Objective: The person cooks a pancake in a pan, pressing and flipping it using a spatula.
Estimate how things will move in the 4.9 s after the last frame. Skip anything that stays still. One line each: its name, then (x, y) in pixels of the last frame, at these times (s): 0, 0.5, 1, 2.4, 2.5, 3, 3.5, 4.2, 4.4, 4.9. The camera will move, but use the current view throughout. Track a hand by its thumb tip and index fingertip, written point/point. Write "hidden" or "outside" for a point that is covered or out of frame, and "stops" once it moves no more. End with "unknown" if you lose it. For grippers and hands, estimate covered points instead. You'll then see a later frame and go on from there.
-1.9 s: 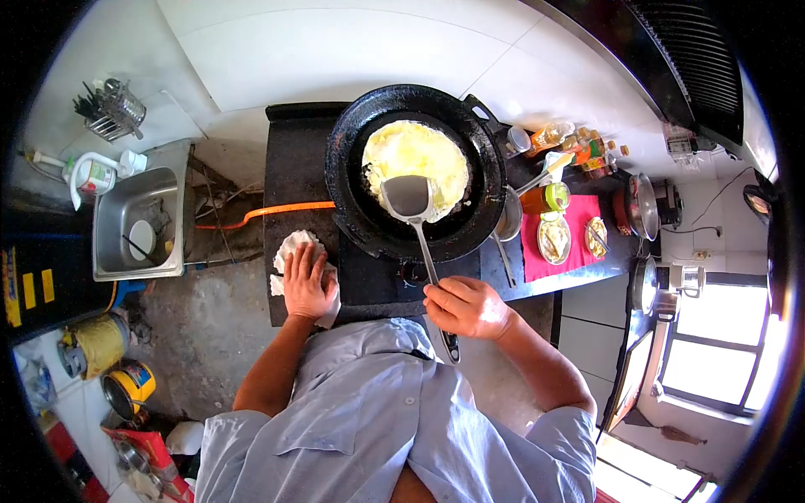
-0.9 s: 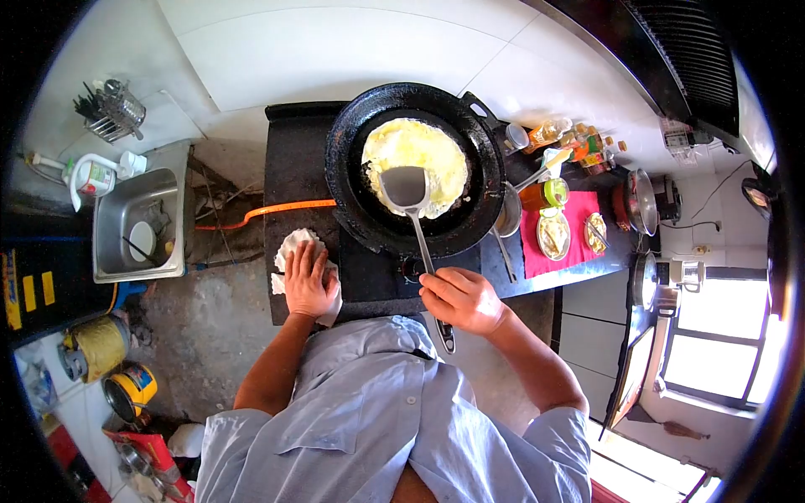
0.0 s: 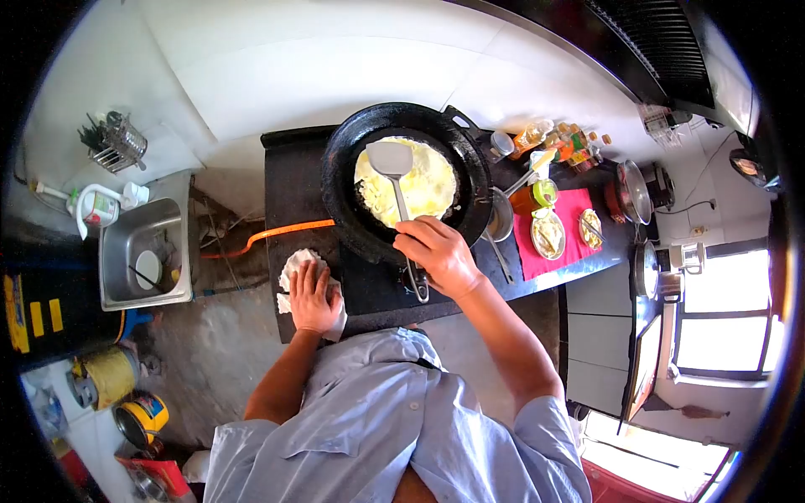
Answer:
metal spatula with black handle: (402, 211) (428, 196) (440, 270) (537, 266) (539, 269) (526, 286) (493, 279) (483, 274) stops
left hand: (334, 290)/(327, 268) (334, 291)/(327, 268) (335, 290)/(329, 268) (340, 311)/(310, 290) (344, 311)/(311, 289) (350, 312)/(312, 290) (336, 309)/(307, 286) (322, 306)/(300, 284) stops
right hand: (411, 257)/(402, 243) (429, 237)/(424, 221) (442, 322)/(437, 306) (545, 279)/(545, 269) (545, 286)/(548, 271) (548, 316)/(532, 309) (509, 320)/(498, 305) (497, 307)/(480, 315) stops

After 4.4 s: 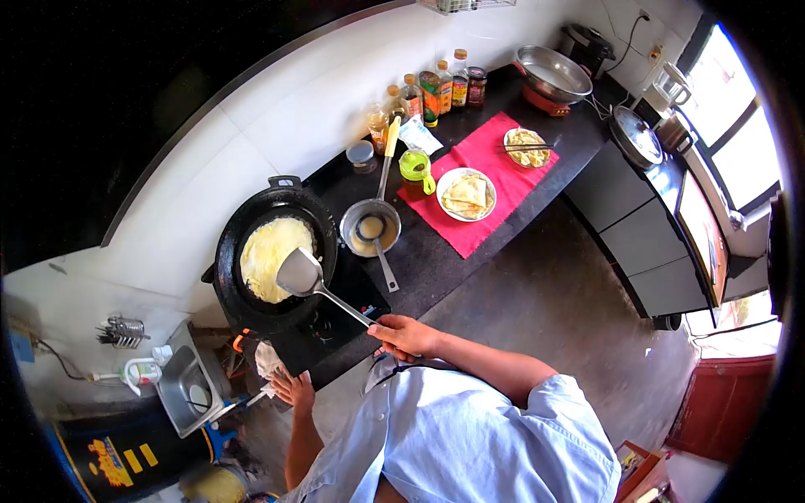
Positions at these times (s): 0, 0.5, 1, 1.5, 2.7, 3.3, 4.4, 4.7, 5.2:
metal spatula with black handle: (343, 304) (341, 303) (339, 304) (332, 303) (332, 299) (326, 297) (329, 305) stops
white cleaning cloth: (268, 362) (268, 362) (268, 362) (268, 362) (269, 358) (258, 347) (218, 353) (250, 352) (264, 363)
left hand: (304, 373)/(280, 365) (303, 373)/(280, 367) (304, 372)/(280, 366) (307, 369)/(285, 359) (291, 363)/(276, 354) (280, 354)/(270, 338) (221, 354)/(218, 348) (267, 357)/(261, 343) (295, 372)/(292, 359)
right hand: (369, 327)/(373, 336) (367, 330)/(373, 341) (365, 328)/(368, 337) (354, 332)/(360, 344) (356, 330)/(356, 337) (350, 331)/(349, 339) stops

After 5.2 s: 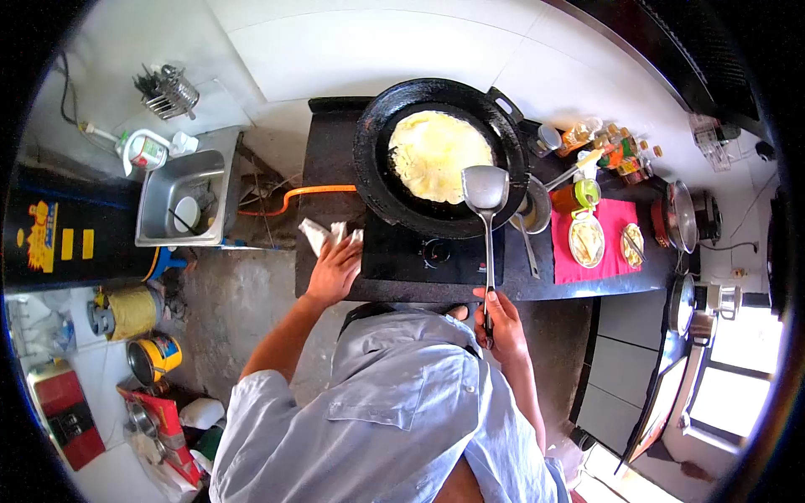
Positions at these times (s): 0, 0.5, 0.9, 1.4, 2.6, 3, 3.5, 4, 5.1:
metal spatula with black handle: (489, 248) (494, 251) (522, 244) (483, 255) (480, 195) (475, 238) (511, 250) (513, 248) (468, 168)
left hand: (356, 269)/(361, 254) (349, 252)/(348, 239) stops
right hand: (492, 293)/(476, 293) (504, 292)/(486, 282) (526, 309)/(510, 280) (498, 285)/(479, 277) (497, 213)/(478, 212) (495, 260)/(476, 260) (526, 275)/(508, 273) (525, 269)/(509, 267) (483, 180)/(467, 186)

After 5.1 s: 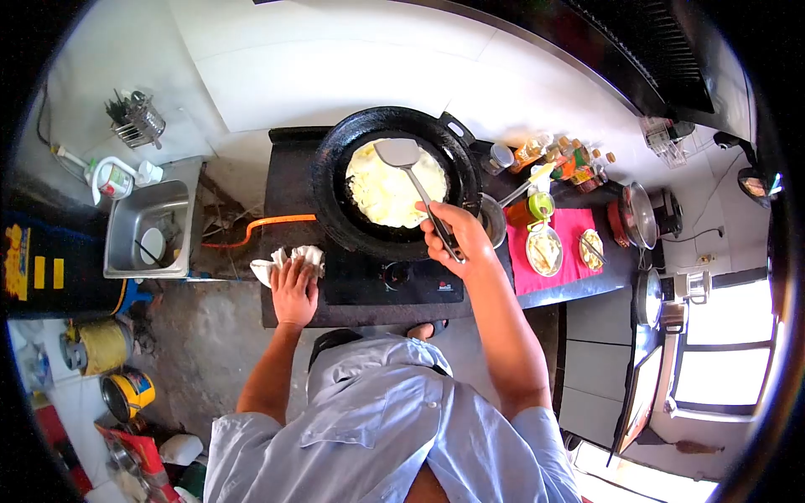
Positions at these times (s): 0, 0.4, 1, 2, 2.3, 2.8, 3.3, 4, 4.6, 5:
metal spatula with black handle: (421, 192) (421, 192) (424, 196) (444, 233) (428, 269) (438, 262) (487, 263) (513, 250) (510, 250) (503, 261)
left hand: (311, 281)/(309, 266) (312, 282)/(309, 266) (312, 280)/(310, 266) (312, 282)/(310, 265) (312, 282)/(310, 265) (312, 281)/(312, 264) (308, 298)/(312, 270) (307, 303)/(311, 268) (312, 306)/(312, 269) (314, 307)/(309, 268)
right hand: (436, 203)/(421, 210) (434, 200)/(422, 208) (440, 212)/(426, 216) (453, 246)/(439, 248) (441, 292)/(421, 291) (445, 283)/(430, 288) (497, 289)/(477, 284) (516, 276)/(521, 291) (524, 273)/(509, 282) (510, 282)/(499, 290)

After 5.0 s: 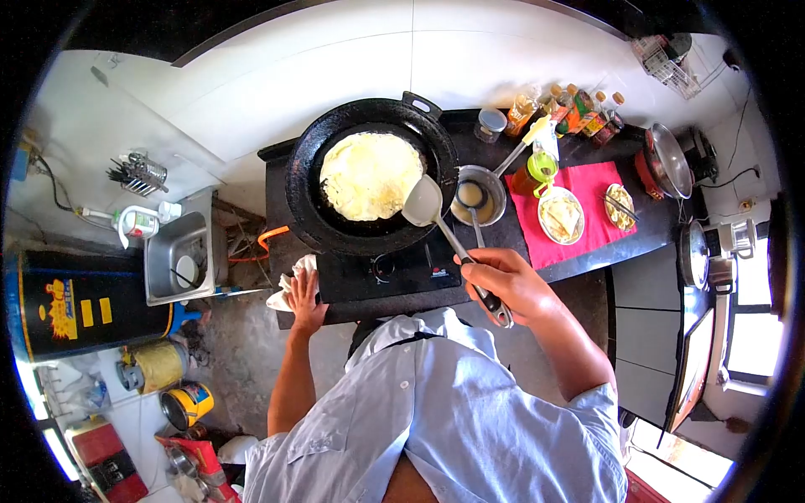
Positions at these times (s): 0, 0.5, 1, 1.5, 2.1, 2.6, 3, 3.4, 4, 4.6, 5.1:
metal spatula with black handle: (455, 244) (444, 253) (437, 267) (434, 269) (426, 269) (400, 265) (378, 263) (385, 261) (420, 257) (429, 263) (416, 209)
white cleaning cloth: (296, 282) (294, 282) (294, 283) (294, 281) (294, 280) (293, 265) stops
right hand: (464, 268)/(458, 277) (470, 275)/(447, 277) (448, 285)/(435, 293) (442, 285)/(432, 295) (437, 280)/(426, 294) (416, 276)/(402, 292) (395, 266)/(386, 288) (405, 261)/(395, 283) (434, 266)/(422, 280) (437, 286)/(435, 292) (416, 287)/(427, 250)

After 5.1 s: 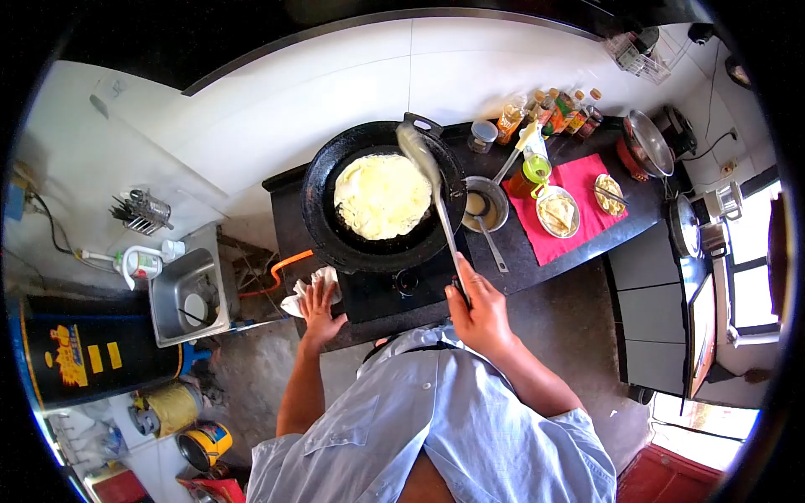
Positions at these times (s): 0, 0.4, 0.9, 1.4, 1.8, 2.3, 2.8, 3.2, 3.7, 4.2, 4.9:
metal spatula with black handle: (444, 220) (441, 228) (446, 227) (463, 238) (459, 249) (453, 258) (449, 263) (448, 268) (451, 266) stops
right hand: (452, 291)/(458, 256) (454, 289)/(459, 255) (455, 283)/(460, 255) (480, 272)/(461, 264) (483, 273)/(459, 265) (475, 281)/(455, 282) (470, 284)/(449, 285) (464, 288)/(447, 291) (469, 286)/(455, 291) (473, 273)/(463, 288) (470, 268)/(460, 282)

